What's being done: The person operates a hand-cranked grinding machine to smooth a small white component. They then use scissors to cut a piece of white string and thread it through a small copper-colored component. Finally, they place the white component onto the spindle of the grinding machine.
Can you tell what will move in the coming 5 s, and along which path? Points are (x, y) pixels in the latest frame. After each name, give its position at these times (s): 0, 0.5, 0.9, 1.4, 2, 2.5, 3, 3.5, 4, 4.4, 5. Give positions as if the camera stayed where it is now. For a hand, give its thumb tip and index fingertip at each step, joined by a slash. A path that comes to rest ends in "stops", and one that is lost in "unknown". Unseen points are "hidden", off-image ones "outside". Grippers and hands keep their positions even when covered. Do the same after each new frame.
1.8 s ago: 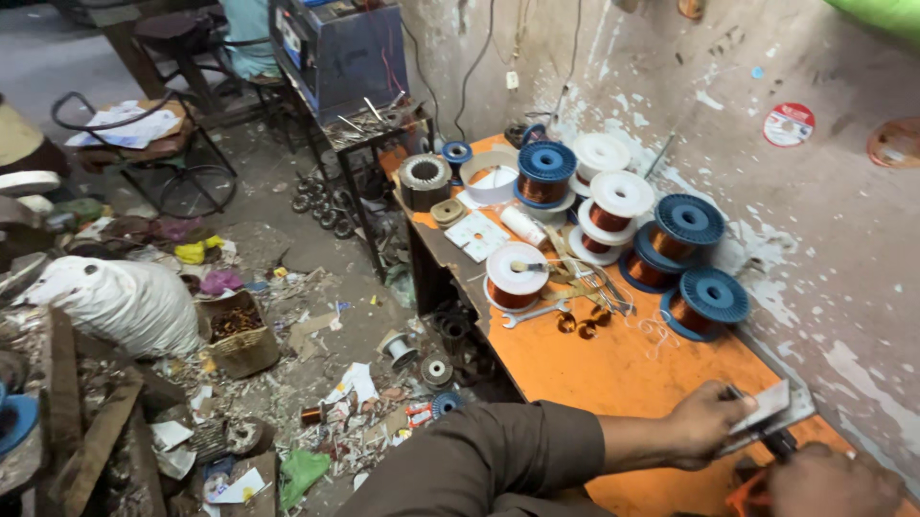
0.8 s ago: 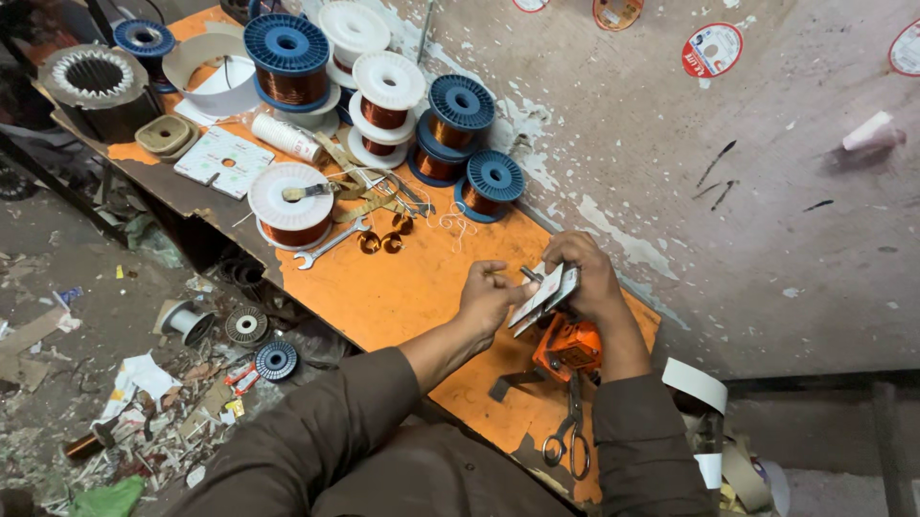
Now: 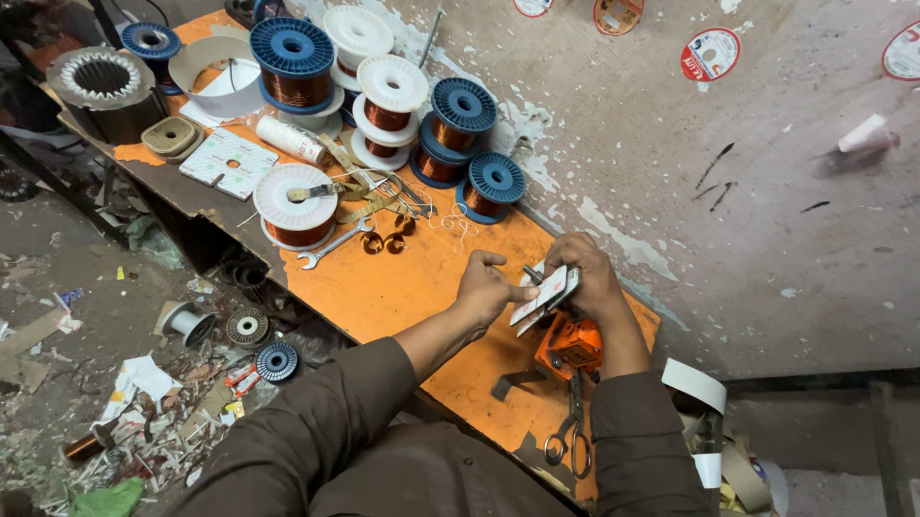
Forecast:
left hand: (535, 292)/(505, 258) (535, 295)/(510, 255) (534, 294)/(503, 251) (532, 297)/(507, 254) (531, 298)/(501, 252) (529, 297)/(507, 244) (516, 262)/(521, 268) (536, 258)/(535, 262) (538, 247)/(528, 247) (540, 249)/(531, 250) (542, 261)/(534, 255)
right hand: (548, 278)/(552, 270) (549, 279)/(554, 270) (548, 278)/(554, 272) (548, 279)/(552, 273) (546, 281)/(550, 275) (545, 280)/(547, 276) (563, 289)/(542, 285) (572, 291)/(541, 286) (567, 292)/(541, 287) (572, 293)/(542, 285) (554, 295)/(540, 280)

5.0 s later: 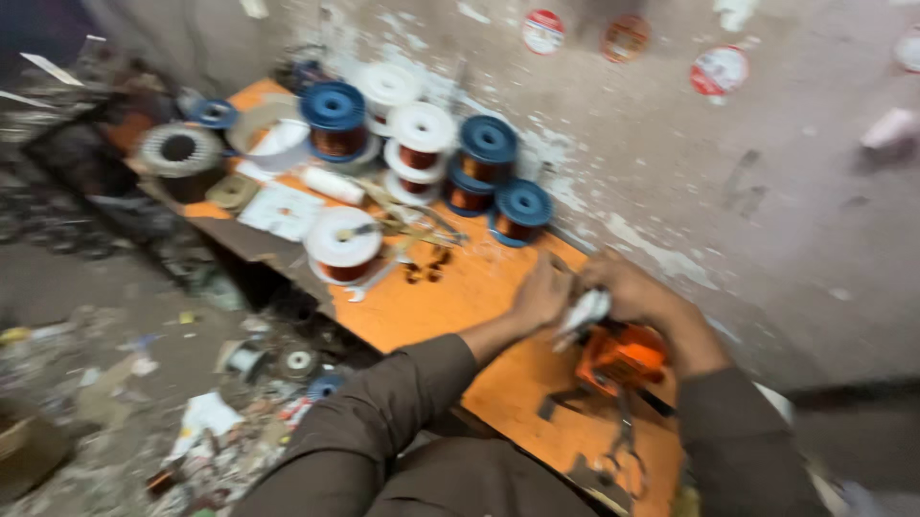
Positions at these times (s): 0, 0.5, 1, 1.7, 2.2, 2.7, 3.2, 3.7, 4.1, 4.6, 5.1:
white square plate with red print: (579, 313) (575, 300) (571, 310) (466, 357) (457, 369) (510, 340) (514, 348) stops
white square plate with green print: (591, 320) (585, 314) (539, 325) (460, 344) (448, 332) (446, 326) (447, 316) (448, 326) stops
small copper wire coil: hidden hidden hidden hidden hidden (449, 370) (449, 370) (451, 372) (441, 400) (461, 391) (459, 380)
small tan core ring: hidden hidden hidden hidden hidden (450, 371) (450, 371) (452, 373) (442, 401) (462, 395) (460, 387)
left hand: (577, 278)/(569, 273) (500, 323)/(500, 314) (559, 290)/(571, 310) (460, 350)/(460, 327) (442, 363)/(440, 337) (406, 381)/(424, 349) (398, 390)/(424, 357) (410, 389)/(430, 366) (412, 390)/(434, 365) (445, 395)/(458, 377) (449, 381)/(456, 375)
right hand: (592, 310)/(577, 297) (590, 295)/(578, 287) (584, 301)/(569, 293) (471, 374)/(451, 348) (435, 406)/(451, 367) (486, 355)/(510, 336) (480, 429)/(486, 414) (426, 407)/(453, 371) (435, 411)/(440, 399) (467, 395)/(466, 391) (469, 389)/(467, 379)

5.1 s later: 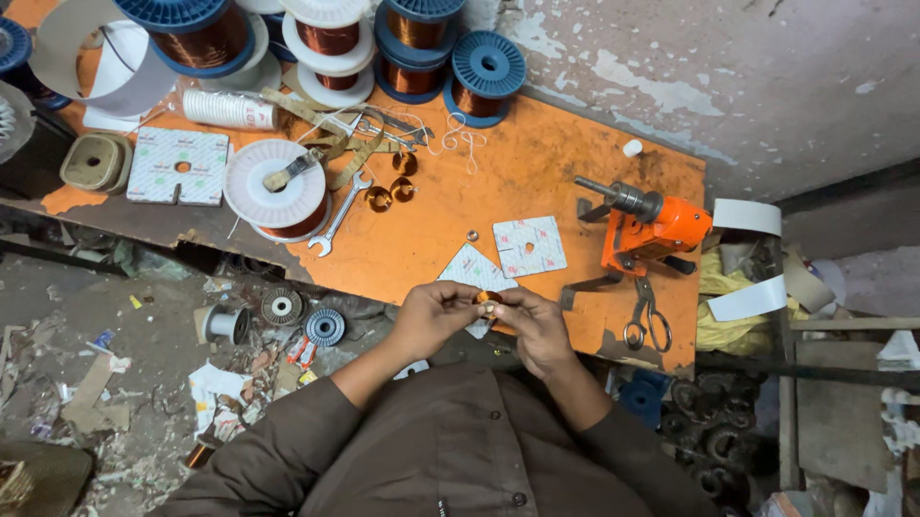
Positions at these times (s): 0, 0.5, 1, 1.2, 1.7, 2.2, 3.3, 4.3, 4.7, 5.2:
small copper wire coil: (486, 303) (496, 299) (511, 305) (507, 302) (506, 293) (527, 322) (535, 383) (547, 387) (546, 378) (536, 339)
small tan core ring: (489, 309) (497, 303) hidden hidden hidden (528, 310) (543, 381) (548, 375) (549, 361) (538, 320)
left hand: (478, 309)/(481, 298) (490, 304)/(488, 292) (481, 326)/(501, 304) (483, 326)/(499, 290) (499, 303)/(500, 283) (509, 321)/(513, 303) (540, 390)/(529, 389) (533, 386)/(530, 382) (524, 371)/(522, 358) (515, 340)/(512, 321)
right hand: (499, 309)/(493, 298) (506, 302)/(506, 290) (535, 294)/(511, 295) (519, 299)/(508, 291) (517, 303)/(520, 288) (531, 326)/(547, 310) (528, 386)/(569, 386) (521, 399)/(574, 383) (532, 381)/(579, 373) (530, 345)/(562, 328)

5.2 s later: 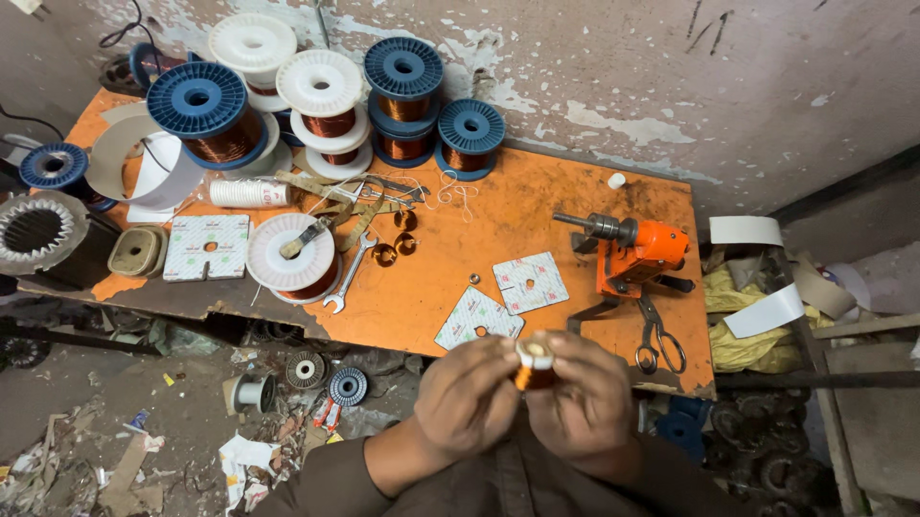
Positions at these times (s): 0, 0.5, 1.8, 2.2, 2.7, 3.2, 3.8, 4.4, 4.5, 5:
small copper wire coil: (533, 368) (498, 326) (494, 334) (486, 338) (492, 340) (485, 343) (472, 347) (463, 343) (464, 344) (475, 344)
small tan core ring: (535, 350) hidden (491, 293) stops
left hand: (515, 371)/(508, 353) (492, 330)/(486, 320) (486, 338)/(479, 328) (482, 334)/(483, 330) (485, 333)/(485, 330) (476, 339)/(477, 335) (462, 342)/(463, 337) (451, 341)/(450, 336) (439, 338)/(437, 332) (257, 299)/(254, 299)
right hand: (530, 374)/(555, 354) (503, 327)/(512, 317) (497, 337)/(506, 329) (500, 336)/(502, 336) (506, 336)/(502, 331) (497, 341)/(491, 335) (484, 341)/(480, 336) (473, 337)/(469, 333) (475, 336)/(472, 332) (487, 339)/(484, 335)

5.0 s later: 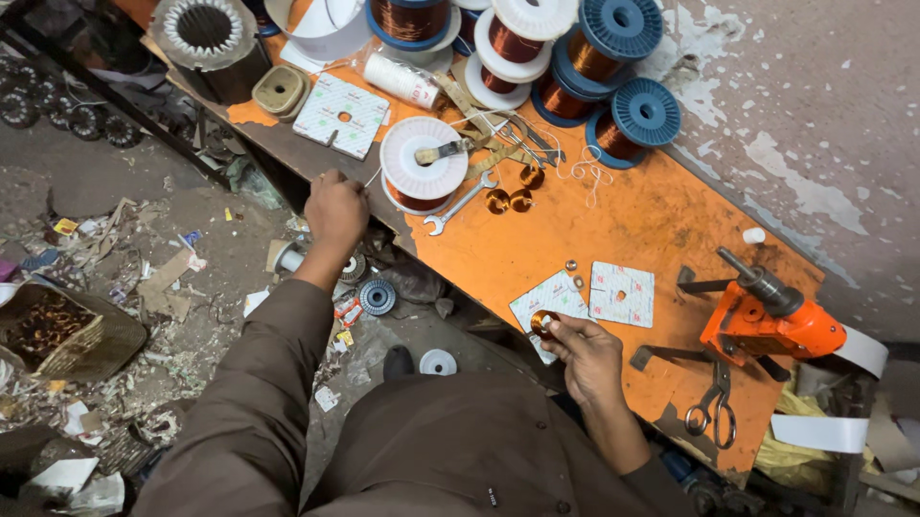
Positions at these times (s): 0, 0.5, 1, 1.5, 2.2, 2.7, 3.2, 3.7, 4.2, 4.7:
small copper wire coil: (543, 323) (553, 324) (548, 324) (565, 340) (515, 345) (508, 332) (477, 289) (485, 285) (501, 281) (509, 283)
white string: (372, 178) (442, 110) (504, 230) (513, 250) (520, 247) (521, 240) (513, 248) (519, 241) (546, 223) (532, 226)
left hand: (368, 186)/(364, 184) (387, 92)/(374, 89) (476, 300)/(470, 292) (498, 357)/(502, 347) (513, 341)/(515, 324) (500, 323)/(501, 315) (466, 285)/(466, 280) (476, 282)/(474, 274) (493, 276)/(490, 272) (502, 276)/(496, 272)
right hand: (558, 324)/(555, 319) (568, 327)/(565, 322) (564, 324)/(560, 316) (579, 342)/(578, 336) (524, 341)/(523, 327) (521, 325)/(525, 305) (523, 334)/(508, 321) (527, 319)/(532, 314) (556, 292)/(559, 293) (540, 282)/(545, 281)

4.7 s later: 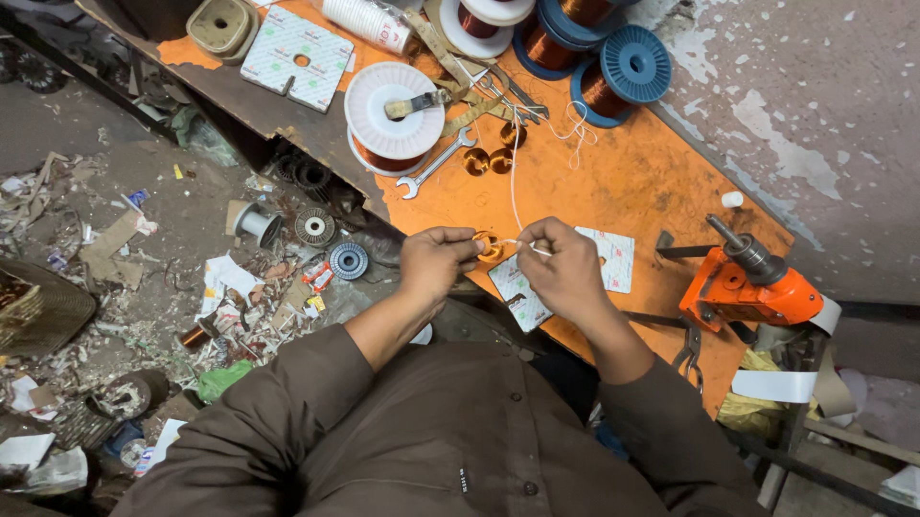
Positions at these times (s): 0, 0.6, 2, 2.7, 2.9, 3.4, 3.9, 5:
left hand: (480, 240)/(474, 235) (487, 238)/(483, 233) (469, 267)/(463, 270) (462, 277)/(457, 273) (463, 275)/(458, 271) (477, 264)/(482, 255) (474, 262)/(475, 255) (461, 265)/(457, 264)
right hand: (520, 247)/(525, 245) (501, 270)/(495, 246) (482, 251)/(484, 243) (479, 264)/(477, 257) (474, 274)/(470, 261) (479, 271)/(478, 264) (484, 257)/(488, 254) (489, 261)/(494, 261)

